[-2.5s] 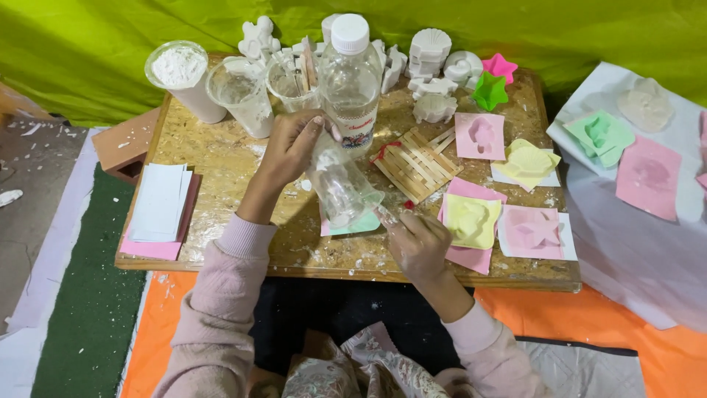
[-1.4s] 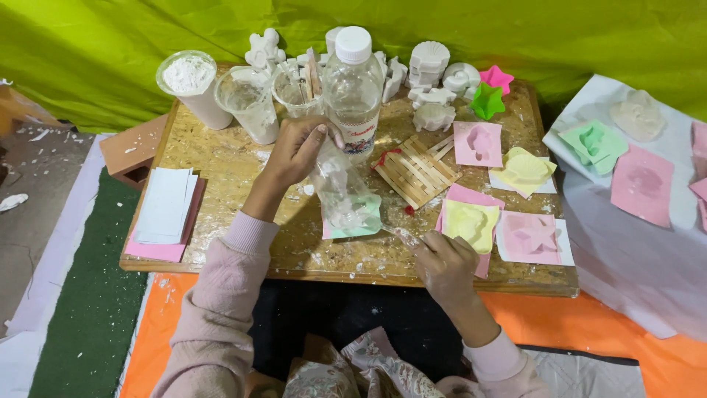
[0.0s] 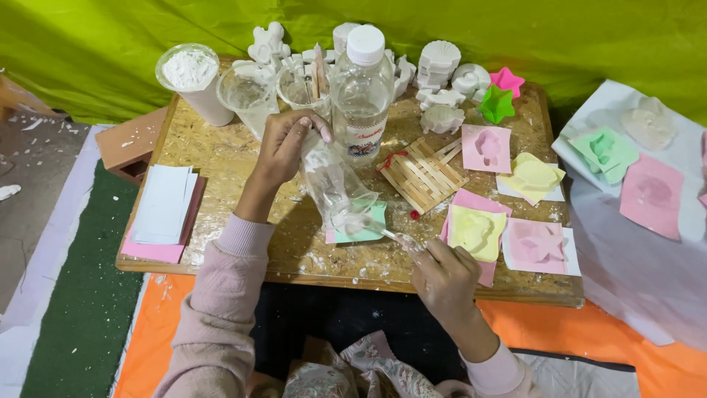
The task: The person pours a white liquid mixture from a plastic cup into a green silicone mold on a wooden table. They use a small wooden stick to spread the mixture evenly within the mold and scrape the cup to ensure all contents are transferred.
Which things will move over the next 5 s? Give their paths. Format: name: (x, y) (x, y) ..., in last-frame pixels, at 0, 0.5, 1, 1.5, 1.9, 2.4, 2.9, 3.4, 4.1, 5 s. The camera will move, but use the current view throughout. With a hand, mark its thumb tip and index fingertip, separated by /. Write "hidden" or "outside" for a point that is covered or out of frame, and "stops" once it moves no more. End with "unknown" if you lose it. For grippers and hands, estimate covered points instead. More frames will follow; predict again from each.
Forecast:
clear plastic mixing cup: (335, 186) (343, 192) (337, 188) (334, 186) (332, 185) (329, 181) (327, 174) (323, 170) stops
small plaster-coated stirring stick: (388, 233) (390, 232) (380, 231) (387, 234) (387, 227) (374, 222) (382, 228) (387, 230) (379, 226) (386, 225)
left hand: (312, 117)/(335, 138) (330, 126)/(347, 149) (310, 119)/(334, 142) (306, 117)/(328, 142) (305, 115)/(329, 140) (297, 119)/(322, 134) (292, 122)/(309, 120) (287, 114)/(305, 113) (285, 109)/(308, 111) (281, 110)/(304, 115)
right hand: (422, 249)/(410, 252) (419, 247)/(405, 243) (410, 243)/(389, 239) (422, 247)/(406, 246) (422, 236)/(417, 250) (402, 233)/(387, 234) (421, 242)/(405, 246) (421, 239)/(418, 255) (401, 233)/(399, 242) (422, 234)/(413, 242)

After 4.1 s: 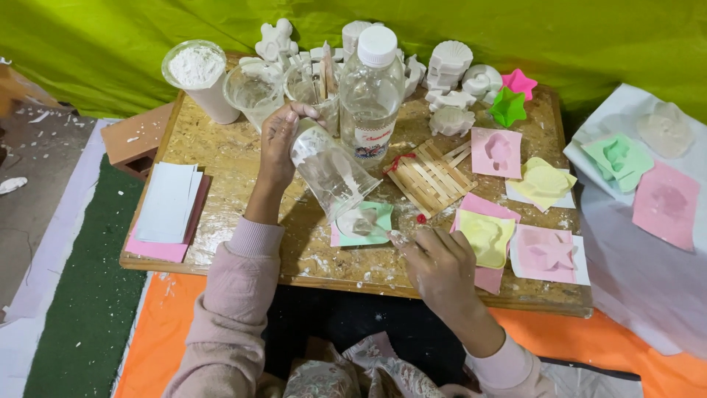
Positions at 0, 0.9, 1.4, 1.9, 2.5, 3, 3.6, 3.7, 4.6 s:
clear plastic mixing cup: (330, 171) (327, 171) (326, 171) (326, 171) (324, 169) (329, 168) (338, 175) (339, 171) (336, 186)
small plaster-coated stirring stick: (387, 232) (394, 231) (392, 230) (383, 229) (378, 227) (378, 195) (348, 182) (347, 174) (354, 183)
left hand: (294, 111)/(316, 113) (289, 113)/(313, 117) (286, 112)/(311, 117) (286, 111)/(311, 117) (284, 110)/(310, 116) (295, 107)/(322, 119) (314, 126)/(337, 140) (315, 126)/(331, 137) (315, 130)/(340, 144)
right hand: (409, 240)/(407, 249) (430, 241)/(420, 249) (416, 235)/(412, 244) (414, 244)/(405, 244) (403, 240)/(397, 238) (400, 212)/(399, 216) (364, 175)/(372, 198) (364, 173)/(374, 197) (374, 180)/(382, 202)

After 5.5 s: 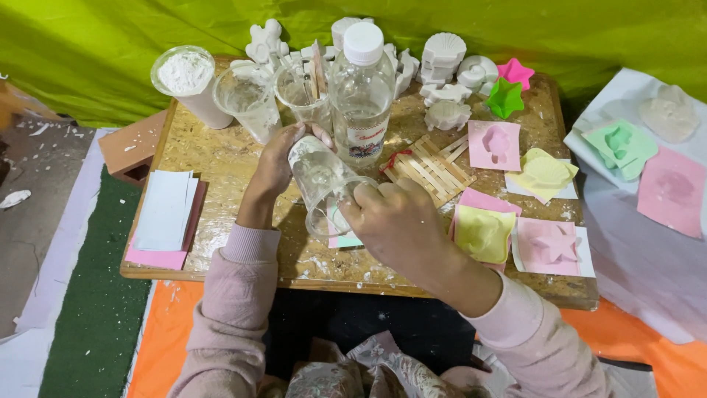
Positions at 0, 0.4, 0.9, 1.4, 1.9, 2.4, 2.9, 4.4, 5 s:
clear plastic mixing cup: (329, 186) (331, 182) (331, 184) (338, 183) (339, 187) (343, 186) (350, 192) (342, 194) (335, 190)
small plaster-coated stirring stick: (340, 196) (340, 185) (344, 192) (355, 200) (369, 203) (386, 218) (388, 212) (393, 234) (393, 235)
left hand: (292, 126)/(316, 139) (305, 129)/(331, 142) (300, 122)/(329, 134) (310, 122)/(329, 135) (318, 127)/(336, 140) (322, 127)/(339, 139) (331, 137)/(350, 149) (330, 140)/(346, 155) (301, 134)/(330, 149)
right hand: (356, 195)/(366, 215) (363, 184)/(367, 199) (366, 193)/(372, 204) (376, 192)/(380, 212) (379, 200)/(379, 209) (418, 239)/(408, 236) (413, 231)/(401, 229) (431, 247)/(418, 248) (436, 248)/(425, 256)

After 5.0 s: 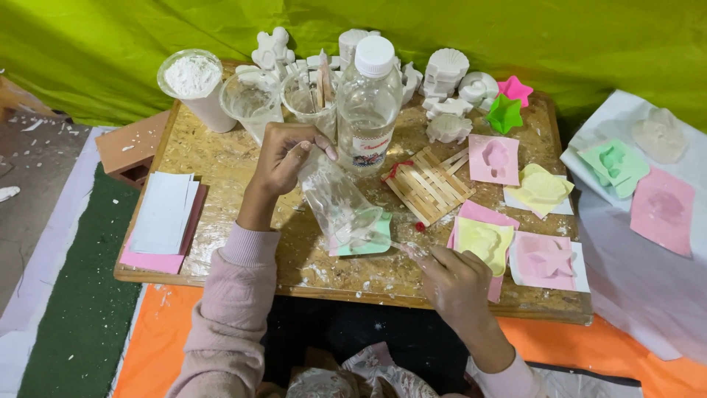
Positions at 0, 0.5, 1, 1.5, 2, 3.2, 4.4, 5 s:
clear plastic mixing cup: (339, 199) (338, 201) (336, 200) (336, 196) (335, 195) (332, 190) (331, 188) (327, 176)
small plaster-coated stirring stick: (393, 244) (392, 244) (391, 248) (394, 243) (398, 235) (395, 237) (395, 239) (382, 215)
left hand: (309, 142)/(335, 158) (306, 143)/(334, 157) (304, 139)/(333, 153) (303, 140)/(333, 153) (302, 139)/(332, 151) (296, 136)/(326, 148) (291, 134)/(326, 143) (294, 121)/(327, 130)
right hand: (436, 259)/(424, 267) (414, 258)/(403, 247) (422, 265)/(398, 249) (421, 260)/(419, 263) (447, 253)/(424, 255) (419, 248)/(412, 247) (420, 251)/(417, 255) (403, 230)/(400, 227)

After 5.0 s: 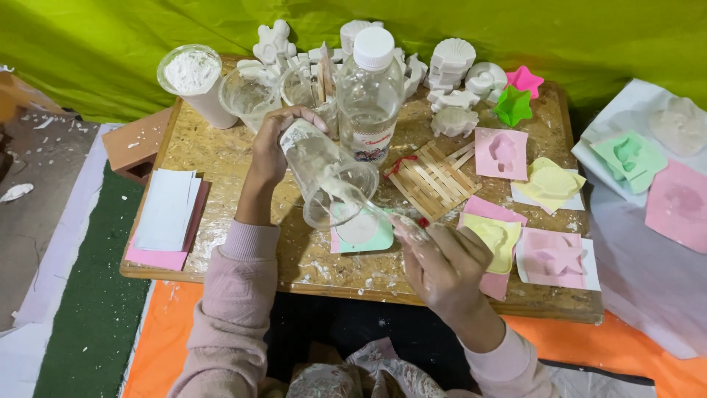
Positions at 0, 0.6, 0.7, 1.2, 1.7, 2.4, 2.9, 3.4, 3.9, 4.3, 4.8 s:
clear plastic mixing cup: (327, 174) (318, 181) (316, 181) (320, 176) (333, 177) (332, 175) (344, 177) (350, 174) (346, 173) (343, 178) (350, 175)
small plaster-coated stirring stick: (381, 213) (335, 198) (330, 201) (334, 218) (348, 202) (374, 217) (365, 212) (371, 193) (372, 201) (361, 190) (364, 190)
left hand: (293, 117)/(327, 126) (304, 124)/(336, 134) (299, 121)/(328, 132) (290, 115)/(314, 126) (301, 115)/(328, 127) (299, 117)/(324, 126) (307, 121)/(332, 129) (313, 129)/(331, 136) (319, 123)/(323, 132) (316, 130)/(329, 139) (317, 126)/(331, 143)
right hand: (403, 229)/(400, 226) (350, 199)/(347, 203) (354, 208)/(349, 210) (348, 230)/(354, 242) (363, 204)/(359, 210) (408, 230)/(396, 234) (376, 220)/(373, 231) (382, 193)/(384, 204) (389, 209)/(383, 211) (372, 201)/(372, 205) (381, 194)/(379, 214)

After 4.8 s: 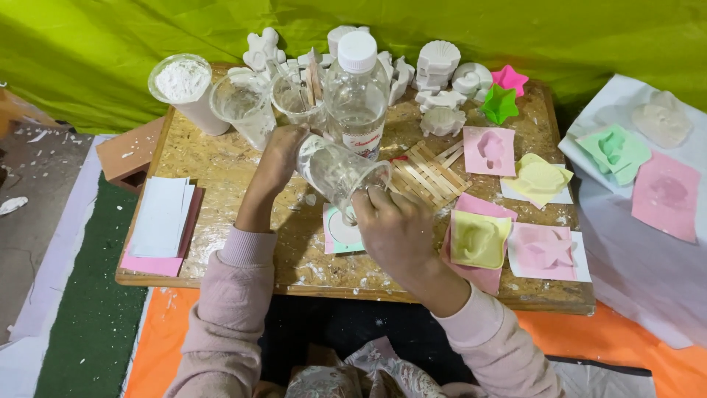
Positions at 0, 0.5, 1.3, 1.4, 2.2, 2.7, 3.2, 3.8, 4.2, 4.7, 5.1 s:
clear plastic mixing cup: (341, 176) (337, 185) (336, 186) (334, 189) (329, 187) (335, 194) (339, 197) stops
small plaster-coated stirring stick: (353, 189) (357, 191) (351, 198) (342, 206) (377, 229) (385, 227) (384, 228) (386, 230) (385, 228) (394, 228) (386, 230)
left hand: (307, 129)/(322, 145) (308, 134)/(326, 149) (312, 134)/(332, 147) (312, 131)/(337, 144) (303, 127)/(325, 134) (320, 131)/(336, 147) (325, 138)/(340, 155) (323, 140)/(338, 158) stops
right hand: (371, 192)/(369, 211) (373, 197)/(377, 217) (362, 205)/(357, 208) (357, 209)/(356, 217) (414, 249)/(399, 242) (418, 238)/(408, 241) (412, 237)/(406, 239) (414, 235)/(407, 238) (414, 235)/(409, 242) (425, 235)/(417, 241) (414, 235)/(406, 240)

